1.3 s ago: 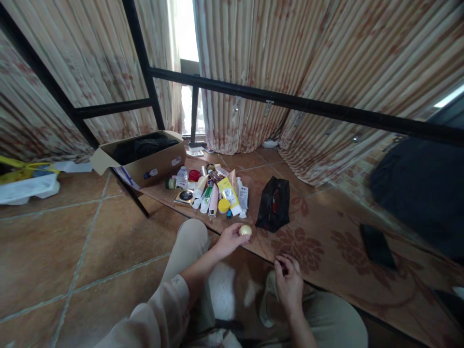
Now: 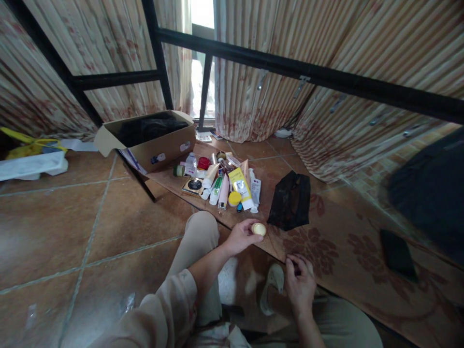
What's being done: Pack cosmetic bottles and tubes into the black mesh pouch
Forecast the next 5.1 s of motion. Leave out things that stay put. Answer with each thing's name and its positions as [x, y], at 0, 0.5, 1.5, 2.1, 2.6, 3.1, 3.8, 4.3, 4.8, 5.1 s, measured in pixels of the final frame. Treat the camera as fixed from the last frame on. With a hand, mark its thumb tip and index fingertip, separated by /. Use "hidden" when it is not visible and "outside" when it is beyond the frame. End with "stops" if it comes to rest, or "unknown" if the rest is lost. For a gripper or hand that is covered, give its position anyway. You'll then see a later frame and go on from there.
small bottle with pale yellow cap: [258, 230] [258, 229] [254, 226] [254, 227] [255, 225] [256, 224] [267, 218] [300, 189] [298, 194] [296, 197]
left hand: [265, 240]/[261, 225] [265, 241]/[260, 225] [264, 234]/[256, 227] [263, 233]/[256, 230] [265, 232]/[256, 227] [265, 230]/[255, 225] [276, 222]/[265, 216] [297, 196]/[300, 187] [286, 190]/[285, 188] [285, 187]/[284, 189]
right hand: [289, 260]/[287, 258] [289, 259]/[287, 257] [289, 246]/[288, 251] [294, 243]/[291, 245] [296, 235]/[290, 238] [292, 234]/[287, 235] [292, 231]/[289, 227] stops

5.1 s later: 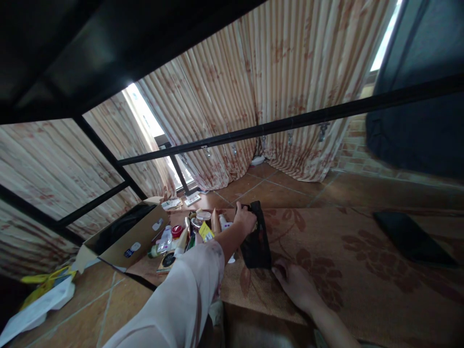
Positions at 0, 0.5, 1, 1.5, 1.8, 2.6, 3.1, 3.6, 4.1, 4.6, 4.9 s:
black mesh pouch: [256, 239] [256, 239] [259, 241] [256, 255] stops
left hand: [250, 222]/[252, 224] [246, 246]/[237, 230] [249, 275]/[253, 269] [234, 294]/[240, 287] [219, 283]/[221, 271] [214, 266]/[209, 250] stops
right hand: [275, 268]/[272, 268] [272, 271]/[271, 265] [269, 277]/[268, 279] [280, 278]/[274, 278] stops

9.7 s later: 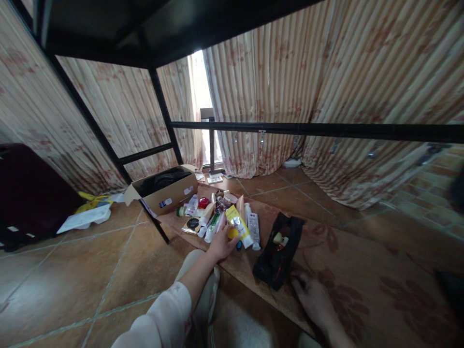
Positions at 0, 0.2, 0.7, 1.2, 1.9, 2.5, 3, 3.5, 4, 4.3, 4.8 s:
left hand: [238, 238]/[234, 229] [237, 238]/[234, 229] [238, 238]/[235, 229] [238, 239]/[234, 229] [238, 239]/[235, 230] [239, 239]/[235, 229] [238, 237]/[235, 230] [234, 234]/[235, 230] [230, 234]/[235, 230] [229, 234]/[235, 230] [235, 237]/[236, 231]

